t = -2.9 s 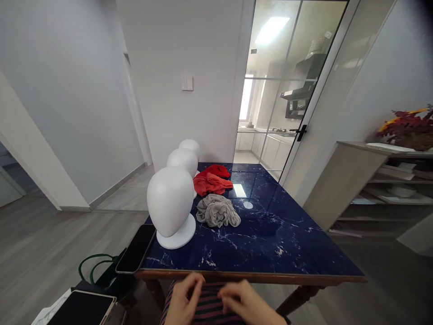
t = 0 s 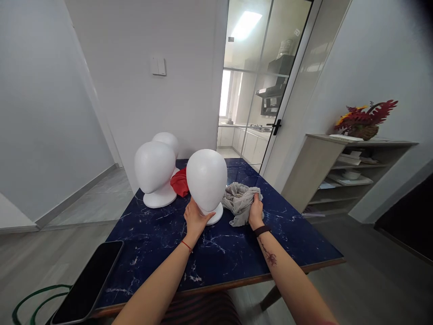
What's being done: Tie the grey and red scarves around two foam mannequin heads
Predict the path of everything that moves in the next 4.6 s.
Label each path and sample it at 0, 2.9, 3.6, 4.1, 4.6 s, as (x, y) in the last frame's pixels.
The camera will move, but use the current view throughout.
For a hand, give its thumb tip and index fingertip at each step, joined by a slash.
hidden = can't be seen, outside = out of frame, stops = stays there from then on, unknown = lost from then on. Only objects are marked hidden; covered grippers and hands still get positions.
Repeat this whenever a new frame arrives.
grey scarf: (241, 201) (219, 256) (209, 254) (231, 205) (279, 209)
left hand: (212, 212)/(195, 195) (192, 296)/(203, 278) (120, 262)/(131, 272) (163, 246)/(175, 240) (265, 283)/(243, 223)
right hand: (256, 194)/(249, 196) (236, 257)/(225, 260) (275, 263)/(250, 230) (299, 171)/(293, 169) (281, 156)/(281, 166)

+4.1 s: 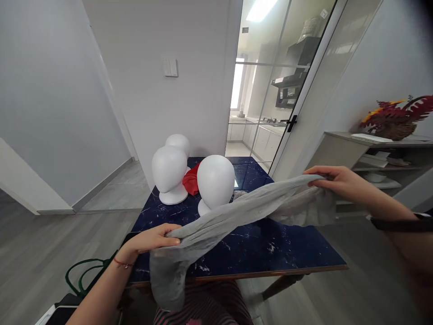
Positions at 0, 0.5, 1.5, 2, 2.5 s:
grey scarf: (237, 213) (277, 225) (246, 135) (245, 184) (239, 211)
left hand: (180, 242)/(188, 237) (264, 280)/(248, 226) (171, 172)/(170, 174) (187, 184)/(188, 182) (208, 210)/(212, 210)
right hand: (305, 184)/(300, 180) (285, 177)/(284, 185) (264, 120)/(268, 125) unknown

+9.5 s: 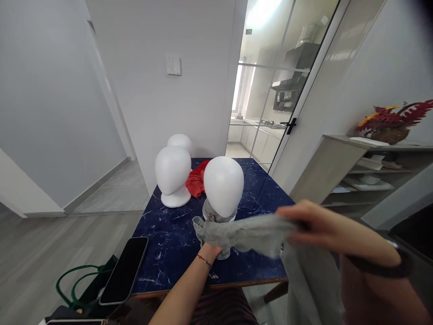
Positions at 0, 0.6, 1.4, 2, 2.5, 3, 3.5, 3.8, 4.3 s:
grey scarf: (250, 235) (220, 227) (230, 235) (228, 238) (231, 242) (226, 243) (220, 234) (222, 231) (219, 241)
left hand: (216, 221)/(224, 216) (217, 213)/(227, 215) (220, 213)/(231, 216) (226, 222)/(230, 221) (215, 229)/(217, 230) (207, 244)/(214, 244) (220, 257)/(223, 253) (223, 265)/(228, 263) (222, 261)/(213, 239)
right hand: (276, 222)/(270, 223) (226, 150)/(230, 153) (232, 260)/(226, 260) (226, 260)/(220, 256) (235, 249)/(228, 250) (232, 244)/(228, 245) (226, 236)/(213, 240) (216, 247)/(214, 243) (220, 252)/(218, 243)

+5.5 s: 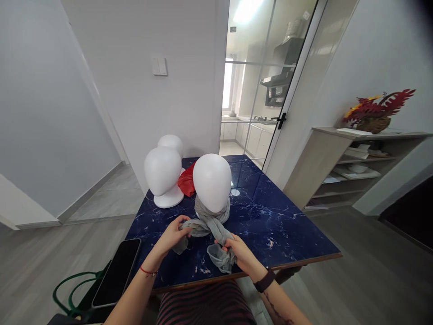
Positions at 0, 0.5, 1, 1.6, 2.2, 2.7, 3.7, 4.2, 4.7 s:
grey scarf: (213, 227) (215, 232) (219, 228) (219, 224) (214, 223) (213, 221) (212, 226) (205, 219) (214, 231)
left hand: (195, 229)/(193, 225) (210, 238)/(217, 221) (215, 228)/(219, 216) (207, 230)/(216, 226) (204, 234)/(216, 225) (214, 226)/(210, 223) (211, 226)/(208, 225) (178, 223)/(178, 226) (213, 233)/(216, 232)
right hand: (225, 245)/(216, 237) (212, 242)/(218, 223) (212, 231)/(210, 230) (215, 233)/(214, 230) (215, 240)/(210, 220) (216, 219)/(212, 213) (220, 224)/(219, 216) (231, 210)/(228, 210) (222, 226)/(219, 225)

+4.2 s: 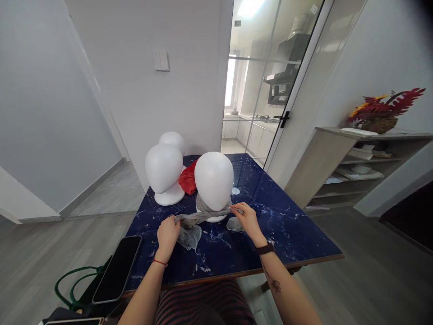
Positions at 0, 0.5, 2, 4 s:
white foam mannequin head: (214, 183) (214, 183) (214, 183) (255, 180)
grey scarf: (206, 217) (215, 229) (213, 236) (240, 224)
left hand: (179, 221)/(178, 223) (214, 231)/(217, 230) (213, 222)/(211, 223) (235, 211)/(238, 198)
right hand: (233, 209)/(230, 208) (223, 224)/(220, 223) (214, 230)/(214, 224) (252, 205)/(262, 193)

